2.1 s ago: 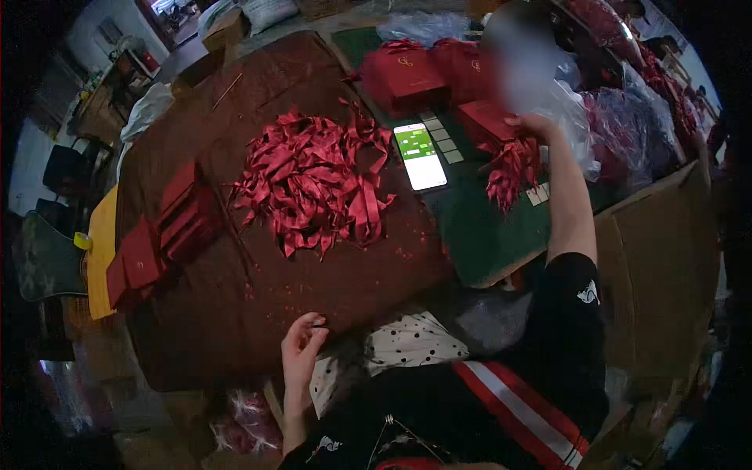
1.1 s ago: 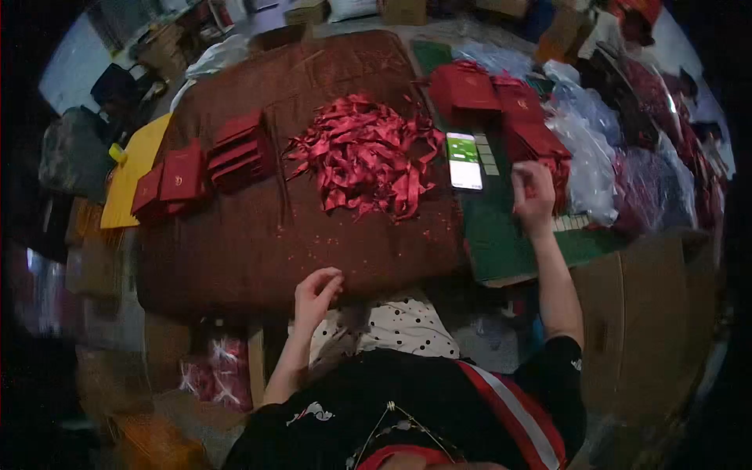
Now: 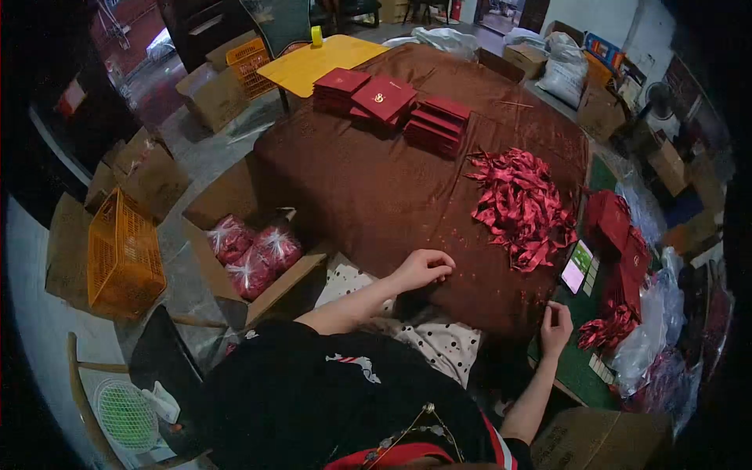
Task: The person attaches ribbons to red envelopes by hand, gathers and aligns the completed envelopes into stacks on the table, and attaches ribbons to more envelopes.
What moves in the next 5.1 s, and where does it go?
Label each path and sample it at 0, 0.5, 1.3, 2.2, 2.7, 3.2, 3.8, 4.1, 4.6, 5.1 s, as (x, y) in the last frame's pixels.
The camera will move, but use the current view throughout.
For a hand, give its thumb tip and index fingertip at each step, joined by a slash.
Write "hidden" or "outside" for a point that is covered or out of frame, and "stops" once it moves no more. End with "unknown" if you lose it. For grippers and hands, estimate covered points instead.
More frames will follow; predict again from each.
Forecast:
stack of red envelopes: (338, 89) (338, 89) (338, 89) (343, 87) (341, 95) (298, 118) (400, 194) (440, 218) (454, 213) (455, 235)
left hand: (450, 269)/(453, 269) (450, 270)/(452, 269) (446, 275)/(450, 270) (345, 83)/(334, 97) (344, 92)/(337, 99) (293, 115)/(297, 123) (384, 182)/(386, 191) (426, 205)/(424, 214) (434, 213)/(433, 228) (412, 235)/(421, 232)
right hand: (551, 308)/(552, 306) (550, 309)/(552, 306) (552, 308)/(553, 306) (554, 318)/(554, 321) (553, 314)/(553, 317) (551, 304)/(551, 305) (543, 293)/(547, 289) (482, 281)/(490, 269) (439, 246)/(474, 231) (470, 250)/(490, 236)

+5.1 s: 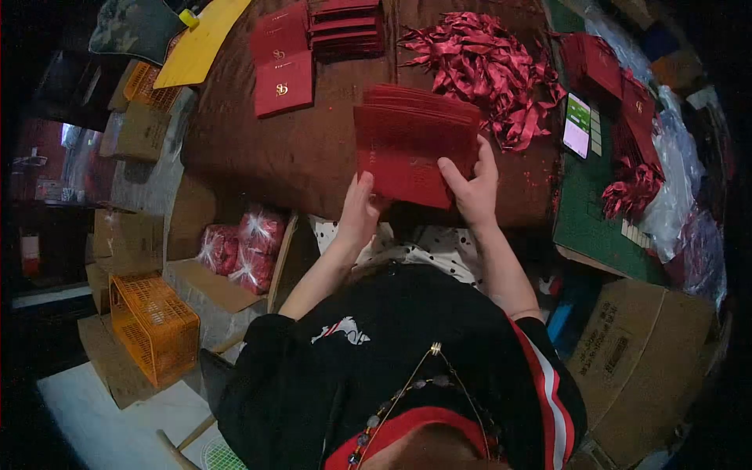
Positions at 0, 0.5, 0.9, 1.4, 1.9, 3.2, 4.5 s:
stack of red envelopes: (416, 147) (406, 166) (407, 167) (388, 151) (388, 107) (359, 89) (346, 89)
left hand: (366, 169)/(378, 157) (381, 162)/(367, 150) (357, 169)/(373, 151) (352, 168)/(361, 160) (400, 178)/(384, 130) (376, 126)/(365, 91) (275, 99)/(250, 100)
right hand: (441, 159)/(460, 131) (443, 151)/(443, 137) (460, 142)/(443, 134) (403, 171)/(446, 126) (392, 97)/(393, 73) (457, 139)/(455, 127) (430, 165)/(426, 157)

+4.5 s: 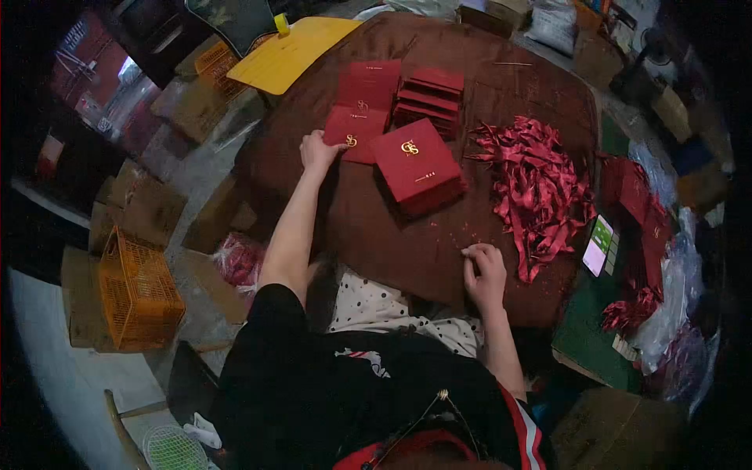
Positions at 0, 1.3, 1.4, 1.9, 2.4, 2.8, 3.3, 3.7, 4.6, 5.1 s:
red envelope with gold logo: hidden hidden hidden hidden hidden hidden (429, 164) (420, 143) (474, 262) (468, 262)
red envelope with gold logo: (355, 134) (367, 133) (372, 140) (371, 139) (358, 138) (350, 138) stops
red satin ribbon: hidden hidden hidden hidden hidden hidden hidden (540, 261) (555, 297) (532, 291)
left hand: (347, 146)/(322, 136) (354, 130)/(343, 121) (357, 134)/(350, 128) (359, 139)/(350, 129) (347, 129)/(343, 121) (419, 183)/(417, 152) (422, 195)/(433, 177) (408, 157)/(417, 146) (466, 254)/(464, 218) (469, 251)/(465, 226)
right hand: (469, 258)/(468, 251) (468, 258)/(467, 251) (468, 258)/(466, 251) (469, 262)/(467, 254) (442, 224)/(467, 187) (488, 225)/(495, 214) (525, 260)/(526, 253) (559, 275)/(560, 270) (515, 250)/(517, 246) (488, 252)/(493, 248)

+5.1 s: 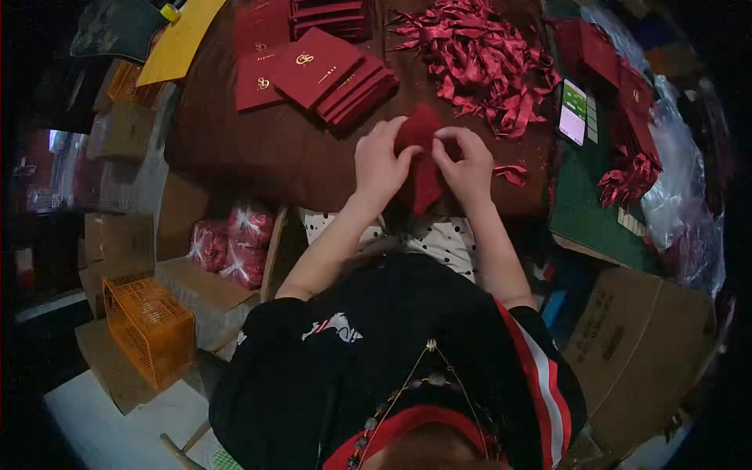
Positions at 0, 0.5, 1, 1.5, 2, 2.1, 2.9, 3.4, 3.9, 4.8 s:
red envelope with gold logo: (421, 159) (418, 161) (428, 173) (432, 167) (433, 165) (437, 165) (438, 169) (437, 170) (440, 168) (432, 156)
red satin ribbon: (508, 173) (500, 170) (498, 168) (497, 153) (403, 146) (421, 140) (395, 142) (402, 143) (394, 145) (386, 144)
left hand: (418, 147)/(404, 120) (408, 150)/(399, 126) (416, 161)/(412, 131) (409, 140)/(409, 134) (362, 161)/(354, 138) (400, 175)/(396, 148) (424, 203)/(411, 162) (424, 215)/(410, 162) (421, 211)/(410, 160) (415, 192)/(395, 151)
right hand: (439, 141)/(444, 135) (423, 145)/(429, 140) (422, 142)/(426, 136) (430, 147)/(436, 128) (433, 149)/(440, 126) (452, 144)/(455, 124) (493, 145)/(498, 137) (487, 156)/(489, 147) (483, 130)/(482, 124) (426, 156)/(429, 146)

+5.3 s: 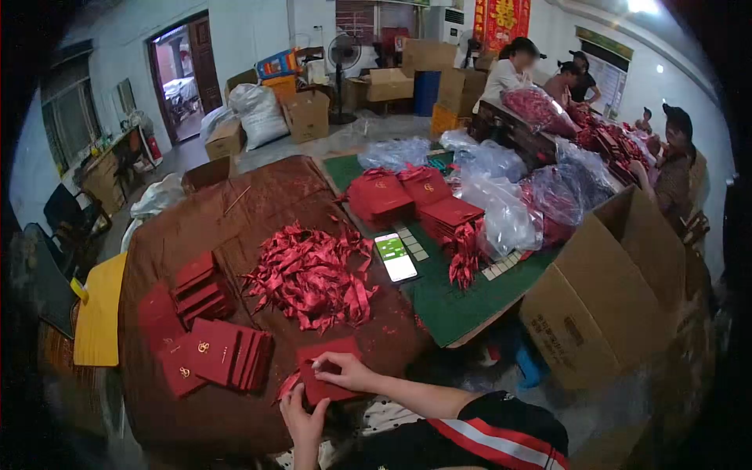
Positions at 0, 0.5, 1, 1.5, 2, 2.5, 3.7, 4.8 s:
red satin ribbon: (289, 384) (291, 382) (296, 373) (291, 378) (303, 370) (295, 379) (280, 410) (280, 410)
left hand: (328, 400)/(301, 387) (320, 397)/(302, 383) (321, 397)/(302, 388) (320, 397)/(306, 387) (312, 401)/(313, 386) (310, 398)/(308, 397) (310, 406)/(309, 398) (292, 363)/(292, 354)
right hand: (318, 375)/(316, 367) (317, 371)/(318, 363) (320, 382)/(316, 374) (314, 392)/(309, 385) (315, 389)/(314, 382) (318, 390)/(312, 377) (326, 331)/(321, 323) (315, 361)/(315, 355)

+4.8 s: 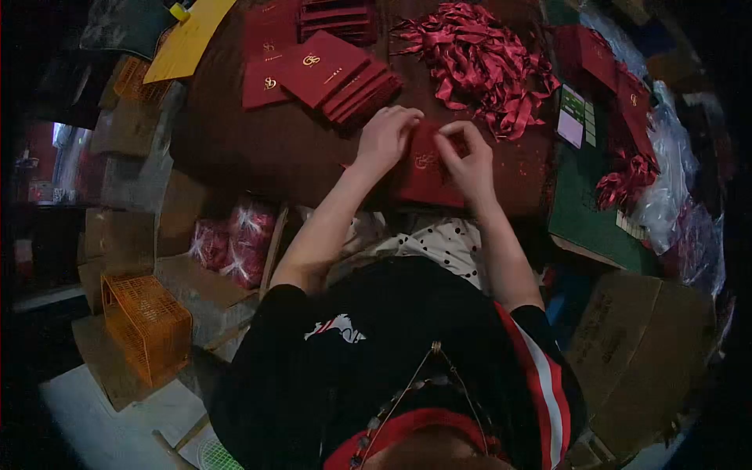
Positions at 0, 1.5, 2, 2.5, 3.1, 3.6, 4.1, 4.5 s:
red envelope with gold logo: (431, 164) (424, 166) (443, 171) stops
red satin ribbon: (452, 140) (400, 133) (424, 141) (447, 151) stops
left hand: (409, 123)/(415, 115) (407, 149)/(411, 139) (407, 150)/(405, 144) stops
right hand: (442, 137)/(446, 132) (426, 142)/(430, 136) (486, 194)/(477, 175) (660, 334)/(616, 318) (676, 316)/(648, 311) (678, 316)/(654, 310) (676, 330)/(656, 328) (684, 306)/(667, 301)

